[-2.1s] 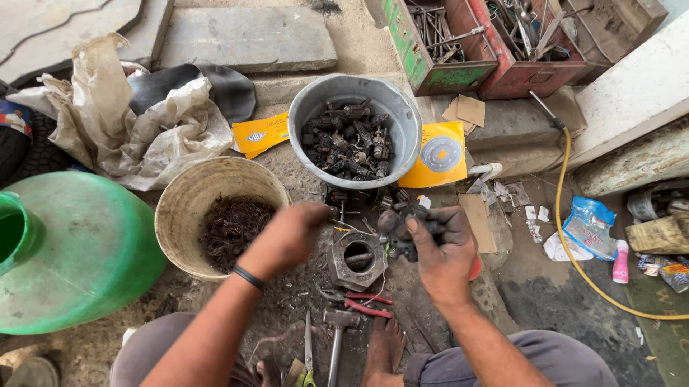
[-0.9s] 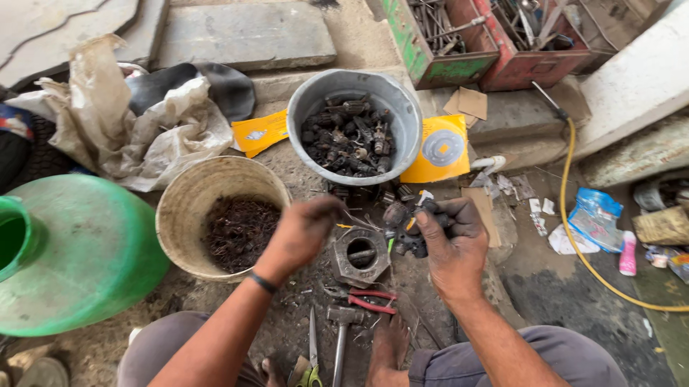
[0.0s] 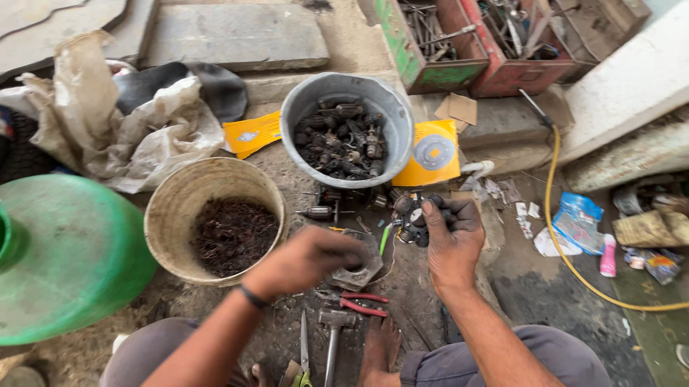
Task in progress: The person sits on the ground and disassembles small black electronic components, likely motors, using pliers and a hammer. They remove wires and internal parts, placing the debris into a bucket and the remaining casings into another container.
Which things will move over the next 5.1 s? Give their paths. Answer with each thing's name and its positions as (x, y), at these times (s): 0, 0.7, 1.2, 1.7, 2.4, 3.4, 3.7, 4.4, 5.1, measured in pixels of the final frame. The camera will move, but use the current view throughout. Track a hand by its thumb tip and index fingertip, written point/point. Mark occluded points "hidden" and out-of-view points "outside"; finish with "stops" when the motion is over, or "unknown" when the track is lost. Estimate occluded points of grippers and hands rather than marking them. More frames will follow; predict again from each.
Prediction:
black motor stator with coils: (421, 218) (409, 226) (408, 227) (416, 220) (406, 227) (410, 223) (404, 226) (402, 226) (416, 220)
left hand: (356, 259)/(367, 254) (352, 231)/(366, 221) (347, 250)/(359, 216) (366, 260)/(374, 250) (355, 226)/(357, 226) (350, 256)/(359, 253) (355, 243)/(355, 236) (339, 241)/(350, 226) (337, 233)/(344, 230)
right hand: (428, 206)/(436, 207) (407, 216)/(421, 213) (405, 217)/(419, 212) (416, 208)/(427, 209) (407, 217)/(419, 215) (412, 214)/(425, 213) (402, 217)/(417, 213) (403, 216)/(417, 214) (418, 211)/(429, 211)

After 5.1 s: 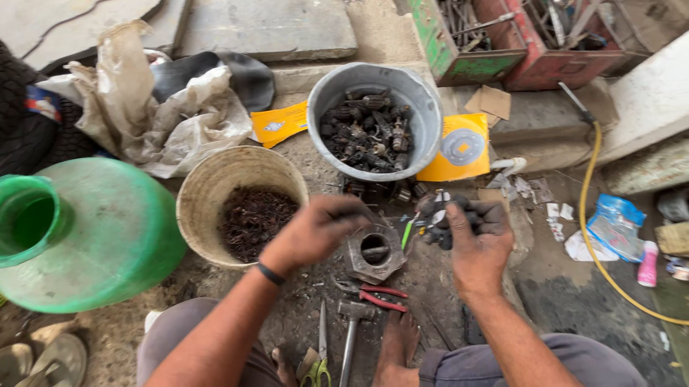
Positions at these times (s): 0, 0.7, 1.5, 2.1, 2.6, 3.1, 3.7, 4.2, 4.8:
black motor stator with coils: (446, 217) (442, 218) (437, 222) (454, 215) (429, 224) (435, 220) (433, 220) (442, 218) (438, 217)
thin copper wire strand: (390, 222) (388, 222) (377, 216) (385, 217) (391, 218) (400, 229) (397, 225) (376, 215) (401, 227)
left hand: (366, 225)/(372, 223) (368, 234)/(383, 228) (363, 220)/(371, 217) (378, 238)/(383, 233) (384, 214)/(389, 211) (395, 236)/(393, 230) (378, 241)/(387, 218) (368, 217)/(370, 224) (391, 241)/(396, 234)
right hand: (449, 208)/(460, 209) (446, 209)/(457, 209) (441, 209)/(455, 209) (457, 205)/(467, 207) (434, 211)/(446, 210) (435, 211)/(451, 210) (436, 208)/(451, 207) (448, 210)/(459, 210) (441, 207)/(453, 208)

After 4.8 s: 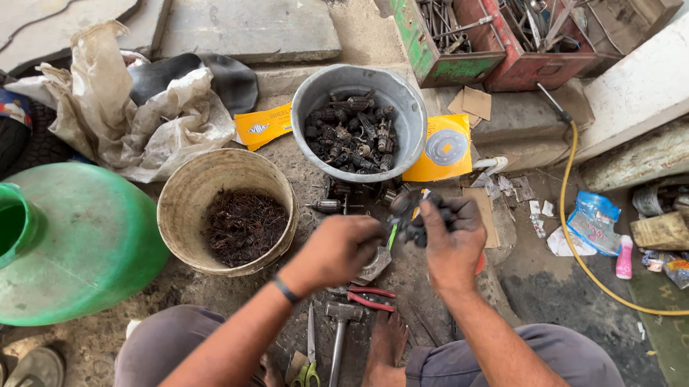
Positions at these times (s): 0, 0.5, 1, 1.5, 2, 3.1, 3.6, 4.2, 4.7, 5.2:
black motor stator with coils: (421, 216) (416, 220) (412, 219) (414, 215) (416, 219) (423, 197) (414, 222) (418, 214) (413, 217) (413, 211)
thin copper wire strand: (384, 228) (382, 226) (372, 219) (365, 210) (381, 224) hidden (287, 235) (357, 202) (372, 217) (349, 211)
left hand: (375, 242)/(379, 235) (371, 238)/(377, 226) (361, 234)/(369, 230) (358, 204)/(360, 200) (373, 231)/(377, 226) (359, 231)/(370, 226) (369, 235)/(373, 226) (346, 202)/(349, 197) (357, 217)/(365, 214) (330, 206)/(335, 201)

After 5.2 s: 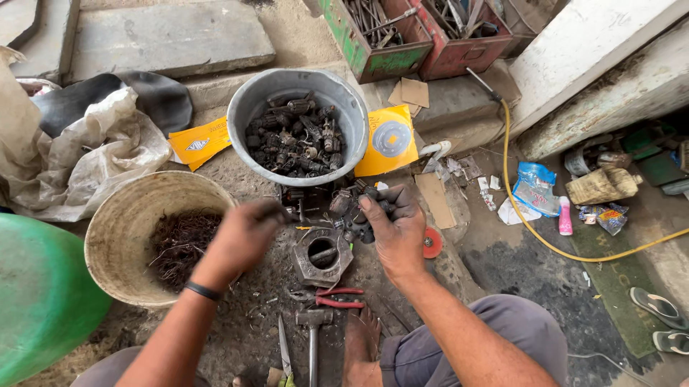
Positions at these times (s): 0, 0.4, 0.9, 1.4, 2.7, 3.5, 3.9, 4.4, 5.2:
black motor stator with coils: (362, 212) (362, 213) (360, 220) (379, 208) (358, 219) (362, 218) (360, 217) (370, 211) (369, 213)
thin copper wire strand: (299, 221) (331, 239) (322, 231) (310, 224) (325, 226) (329, 225) (313, 223) (329, 230) (326, 225)
left hand: (279, 220)/(284, 213) (324, 247)/(325, 239) (313, 248)/(319, 242) (305, 244)/(316, 238) (317, 236)/(324, 230) (319, 232)/(324, 221) (301, 222)/(303, 209) (312, 245)/(327, 239) (312, 246)/(317, 242)

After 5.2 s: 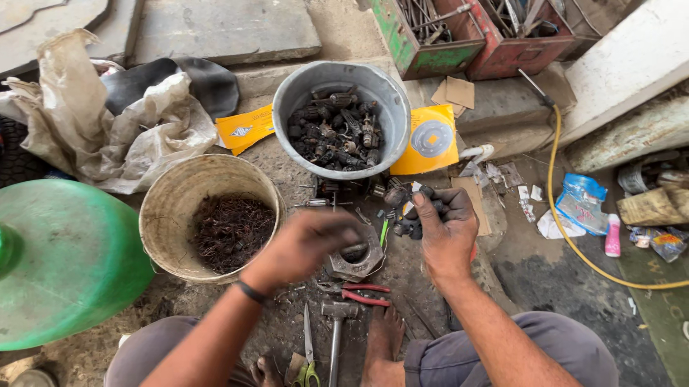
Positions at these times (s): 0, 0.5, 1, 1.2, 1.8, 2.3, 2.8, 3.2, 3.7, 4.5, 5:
thin copper wire strand: (373, 219) (372, 215) (357, 214) (370, 215) (355, 210) (360, 211) (365, 213) (357, 215) (367, 208) (375, 218) (371, 221)
left hand: (358, 238)/(363, 235) (354, 225)/(363, 212) (345, 207)/(349, 197) (354, 221)/(363, 208) (342, 211)/(348, 197) (361, 243)/(369, 235) (351, 212)/(356, 208) (346, 219)/(355, 216) (359, 210)/(362, 204) (370, 233)/(371, 218) (362, 223)/(351, 227)
right hand: (417, 198)/(426, 198) (408, 205)/(422, 203) (409, 201)/(424, 200) (409, 203)/(423, 202) (407, 203)/(421, 201) (419, 198)/(430, 198) (402, 206)/(417, 204) (422, 195)/(434, 195) (408, 205)/(421, 203) (411, 200)/(424, 197) (419, 195)/(428, 195)

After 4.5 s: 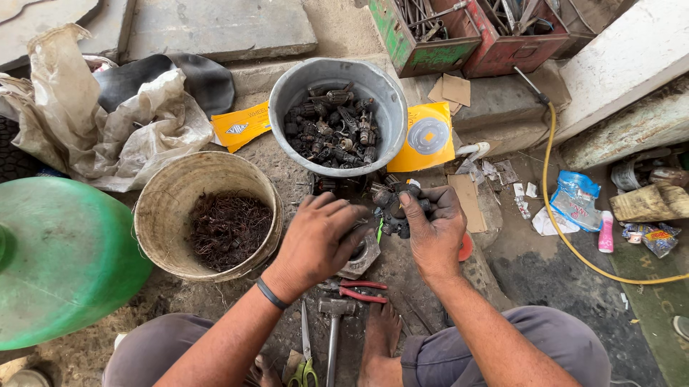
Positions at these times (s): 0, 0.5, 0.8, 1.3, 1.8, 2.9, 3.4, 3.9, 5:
thin copper wire strand: (369, 216) (365, 219) (347, 211) (368, 211) (370, 219) (366, 206) (367, 205) (362, 208) (376, 214)
left hand: (364, 231)/(365, 217) (356, 222)/(345, 226) (329, 207)/(323, 200) (350, 227)/(367, 215) (358, 232)/(362, 216) (349, 220)/(358, 210) (349, 230)/(356, 204) (354, 212)/(358, 204) (367, 245)/(370, 218)

